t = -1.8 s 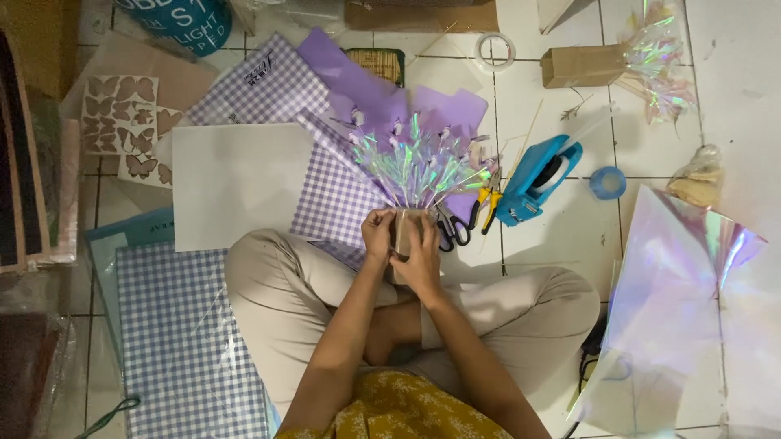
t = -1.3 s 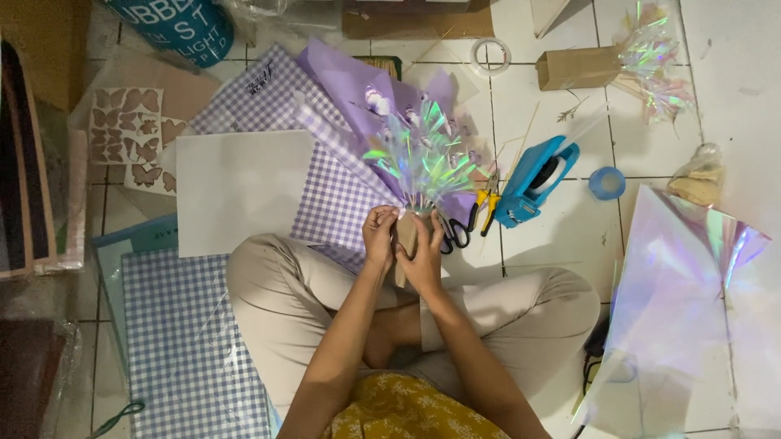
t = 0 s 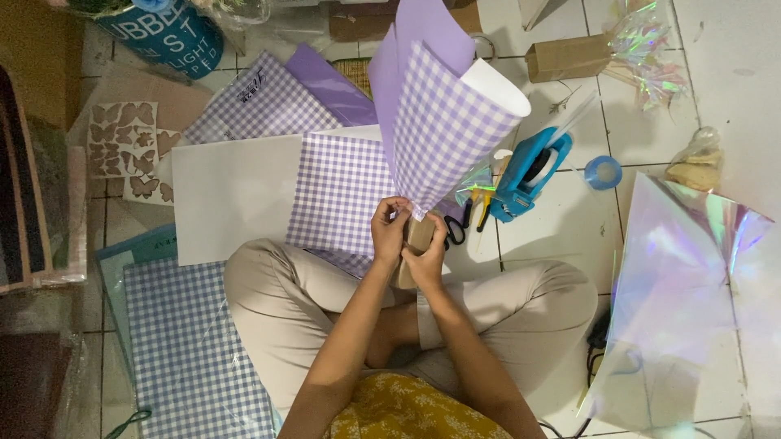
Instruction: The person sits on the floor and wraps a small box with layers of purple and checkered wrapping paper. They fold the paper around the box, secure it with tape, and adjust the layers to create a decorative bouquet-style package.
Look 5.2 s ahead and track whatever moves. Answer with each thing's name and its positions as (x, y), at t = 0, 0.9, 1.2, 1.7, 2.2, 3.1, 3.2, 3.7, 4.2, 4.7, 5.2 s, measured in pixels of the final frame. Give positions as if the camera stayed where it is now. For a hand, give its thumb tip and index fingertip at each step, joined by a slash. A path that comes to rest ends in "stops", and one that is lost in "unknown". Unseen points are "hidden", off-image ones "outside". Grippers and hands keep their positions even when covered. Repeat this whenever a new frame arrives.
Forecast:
bouquet with cardboard box base, iridescent butterflies and purple wrapping: (433, 149) (439, 147) (439, 145) (426, 135) (424, 134) (429, 135) (431, 135) (434, 136) (417, 129) (413, 125) (411, 125)
left hand: (412, 205)/(406, 197) (420, 200)/(412, 208) (428, 200)/(412, 203) (417, 200)/(395, 199) (417, 198)/(392, 198) (417, 204)/(389, 201) (416, 205)/(388, 200) (417, 206)/(385, 199) (409, 199)/(380, 198) stops
right hand: (404, 243)/(432, 212) (409, 239)/(435, 210) (446, 216)/(459, 202) (532, 190)/(539, 196) (522, 207)/(523, 208) (418, 206)/(418, 180) (416, 202)/(420, 179) (422, 200)/(427, 188) (420, 214)/(417, 207) (401, 226)/(408, 203) (406, 226)/(412, 206)

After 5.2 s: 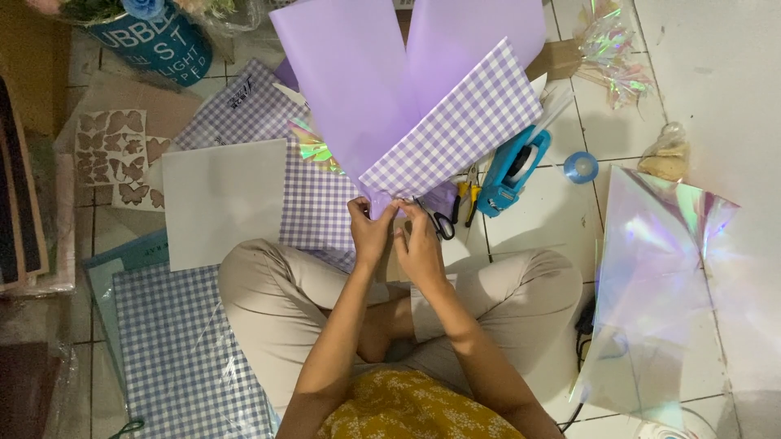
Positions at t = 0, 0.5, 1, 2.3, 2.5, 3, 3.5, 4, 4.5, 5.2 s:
bouquet with cardboard box base, iridescent butterflies and purple wrapping: (398, 132) (413, 136) (413, 137) (406, 128) (410, 127) (403, 128) (391, 132) (387, 139) (394, 142) (400, 143)
left hand: (398, 203)/(369, 203) (393, 212)/(367, 202) (397, 210)/(368, 204) (396, 205)/(368, 202) (397, 209)/(371, 200) (395, 209)/(372, 201) (400, 214)/(372, 205) (396, 208)/(370, 207) (382, 206)/(362, 208) (387, 205)/(370, 208)
right hand: (397, 229)/(402, 209) (388, 214)/(399, 208) (395, 211)/(397, 201) (399, 208)/(399, 208) (399, 209)/(399, 207) (392, 208)/(391, 203) (393, 228)/(384, 211) (395, 228)/(389, 210) (475, 219)/(487, 206) (502, 212)/(502, 217)

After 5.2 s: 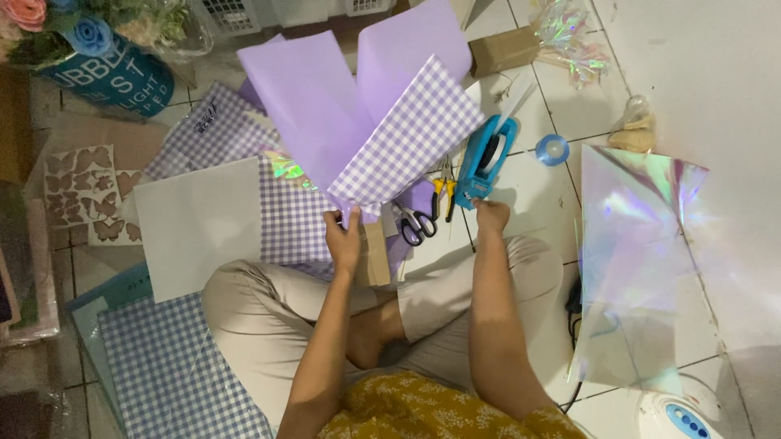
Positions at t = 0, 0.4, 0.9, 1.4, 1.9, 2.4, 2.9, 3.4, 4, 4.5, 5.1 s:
bouquet with cardboard box base, iridescent butterflies and purple wrapping: (364, 146) (367, 147) (368, 147) (364, 148) (342, 144) (356, 147) (363, 145) (381, 143) (350, 148) (355, 179) (348, 176)
left hand: (358, 209)/(343, 214) (359, 210)/(345, 215) (355, 211)/(347, 215) (365, 216)/(346, 218) (340, 210)/(334, 216) (352, 215)/(335, 218) (348, 219)/(356, 212) (362, 223)/(367, 208) (361, 217)/(357, 201) (355, 231)/(348, 219) (358, 230)/(350, 220)
right hand: (475, 202)/(476, 207) (430, 230)/(422, 223) (362, 218)/(360, 193) (368, 212)/(373, 200) (370, 227)/(359, 218) (371, 229)/(368, 212) (374, 227)/(384, 205) (372, 228)/(393, 206) (366, 239)/(373, 214) (359, 245)/(372, 213) (358, 247)/(371, 212)

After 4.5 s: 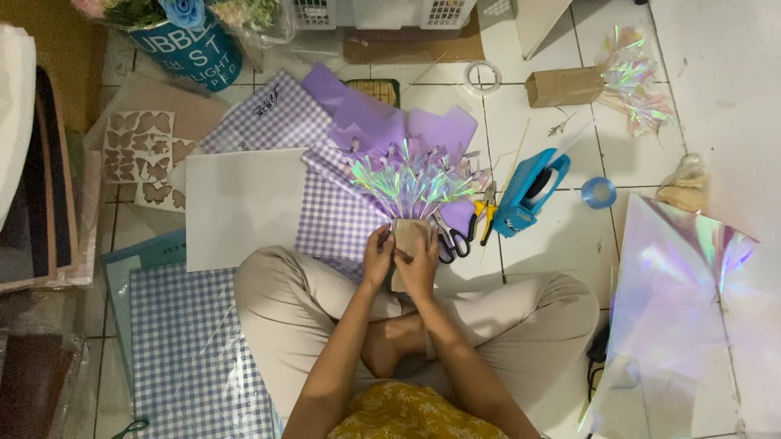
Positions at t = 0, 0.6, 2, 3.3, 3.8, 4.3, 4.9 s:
bouquet with cardboard box base, iridescent butterflies and purple wrapping: (403, 185) (394, 174) (397, 175) (339, 157) (307, 157) (296, 155) (295, 142)
purple checkered paper sheet with white back: (342, 216) (342, 216) (342, 216) (342, 216) (372, 201) (439, 156) (398, 208)
left hand: (392, 237)/(387, 224) (396, 236)/(388, 225) (398, 237)/(387, 225) (370, 223)/(340, 204) (339, 219)/(311, 206) (335, 220)/(303, 199) (363, 220)/(358, 213)
right hand: (395, 252)/(415, 223) (394, 253)/(413, 221) (408, 238)/(426, 221) (405, 235)/(409, 224) (401, 235)/(409, 235) (449, 220)/(438, 201) (435, 227)/(446, 212)

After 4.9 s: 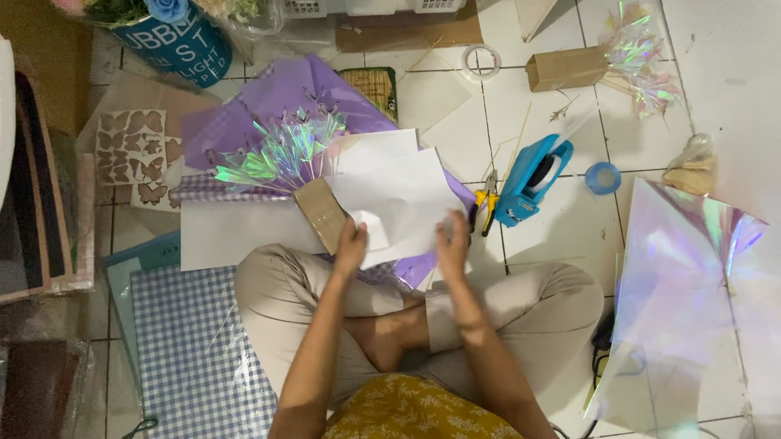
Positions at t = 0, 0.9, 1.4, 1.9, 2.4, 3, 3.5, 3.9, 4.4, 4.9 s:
purple checkered paper sheet with white back: (397, 207) (403, 185) (418, 189) (412, 196) (414, 196) (408, 200) (408, 202) (403, 202) (405, 205) (412, 206)
left hand: (362, 220)/(357, 212) (358, 217)/(327, 216) (406, 250)/(408, 233) (394, 249)/(394, 225) (390, 245)/(386, 229) (386, 236)/(399, 212) (385, 238)/(395, 215) (393, 241)/(396, 214) (397, 242)/(399, 211) (401, 241)/(403, 210)
right hand: (436, 224)/(447, 209) (456, 231)/(442, 224) (445, 230)/(447, 230) (445, 221)/(432, 195) (413, 244)/(403, 224) (429, 233)/(429, 202) (445, 225)/(464, 208) (406, 228)/(407, 203) (411, 229)/(414, 201) (537, 200)/(540, 203)

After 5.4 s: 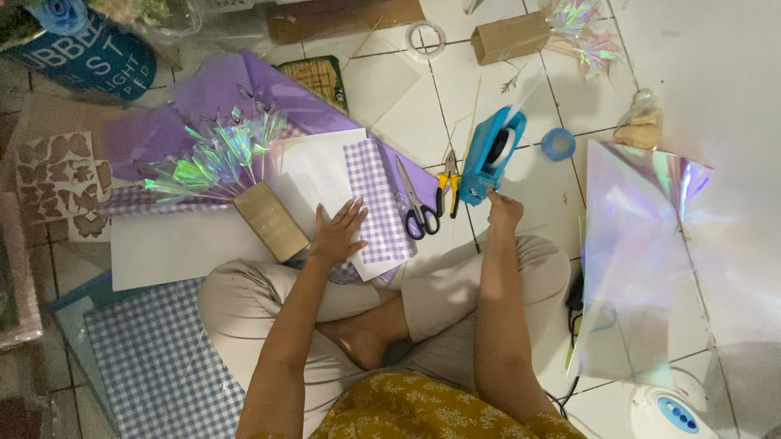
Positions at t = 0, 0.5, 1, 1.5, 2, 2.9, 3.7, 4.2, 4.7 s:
bouquet with cardboard box base, iridescent butterflies and purple wrapping: (229, 161) (229, 161) (229, 161) (229, 161) (229, 161) (248, 151) (331, 159) (332, 158) (338, 160)
purple checkered paper sheet with white back: (376, 204) (377, 205) (372, 200) (372, 200) (373, 202) (392, 169) (400, 148) stops
left hand: (368, 241)/(367, 210) (367, 242)/(368, 212) (367, 255)/(365, 210) (366, 257)/(365, 210) (363, 257)/(366, 209) (301, 204)/(278, 188) (371, 221)/(352, 199) (371, 224)/(354, 210) (376, 226)/(361, 207)
right hand: (489, 191)/(491, 202) (481, 201)/(484, 203) (358, 235)/(365, 221) (359, 240)/(369, 235) (364, 246)/(369, 241) (411, 223)/(403, 204) (373, 201)/(403, 183) (367, 211)/(371, 209) (373, 215)/(374, 213)

